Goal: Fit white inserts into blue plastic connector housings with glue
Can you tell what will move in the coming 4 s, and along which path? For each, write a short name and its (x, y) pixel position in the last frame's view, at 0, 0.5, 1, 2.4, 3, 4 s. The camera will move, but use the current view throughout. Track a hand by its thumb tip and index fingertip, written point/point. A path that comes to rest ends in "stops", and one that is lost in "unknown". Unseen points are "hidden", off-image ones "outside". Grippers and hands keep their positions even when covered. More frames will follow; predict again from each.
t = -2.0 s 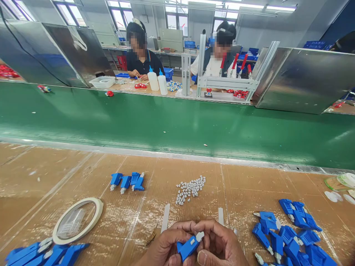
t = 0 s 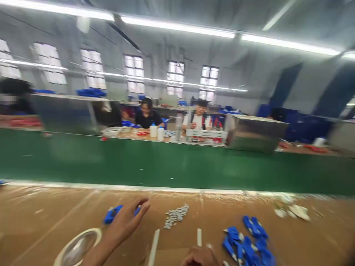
blue connector housing with white tip: (248, 224) (252, 227) (222, 223) (177, 228) (183, 242) (183, 242)
thin wooden glue stick: hidden hidden hidden outside (191, 259) (188, 241)
left hand: (154, 202)/(153, 203) (188, 228)/(188, 232) (185, 238)/(193, 244) (174, 226)/(183, 223) (180, 236)/(189, 236) (182, 236)/(190, 240)

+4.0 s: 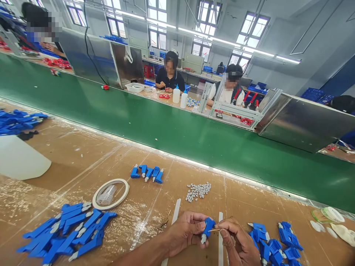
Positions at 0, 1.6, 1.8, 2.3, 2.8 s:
blue connector housing with white tip: (208, 228) (191, 195) (189, 190) (188, 187) (187, 187)
left hand: (209, 224)/(214, 225) (191, 195)/(194, 191) (190, 190)/(191, 187) (189, 186)/(190, 185) (188, 186)/(191, 185)
right hand: (222, 230)/(216, 232) (215, 240)/(209, 229) (212, 202)/(206, 202) (207, 198)/(202, 203) (202, 203)/(196, 205)

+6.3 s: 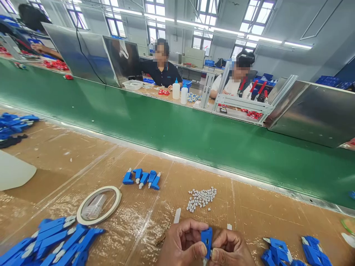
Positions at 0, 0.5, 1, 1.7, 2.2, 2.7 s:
small white insert: hidden (208, 243) (209, 251) (206, 249) (202, 247) (210, 244)
left hand: (206, 248)/(207, 232) (206, 248)/(207, 233) (203, 245)/(209, 227) (202, 243)/(209, 231) (201, 242)/(208, 232) (204, 246)/(211, 229)

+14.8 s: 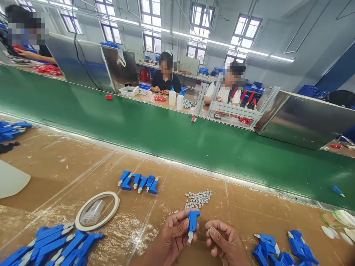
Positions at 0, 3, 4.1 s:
blue connector housing with white tip: (192, 222) (203, 246) (202, 248)
left hand: (191, 221)/(197, 215) (201, 238)/(208, 240) (202, 242)/(205, 239)
right hand: (209, 228)/(204, 229) (215, 258)/(212, 257) (205, 263)/(210, 252)

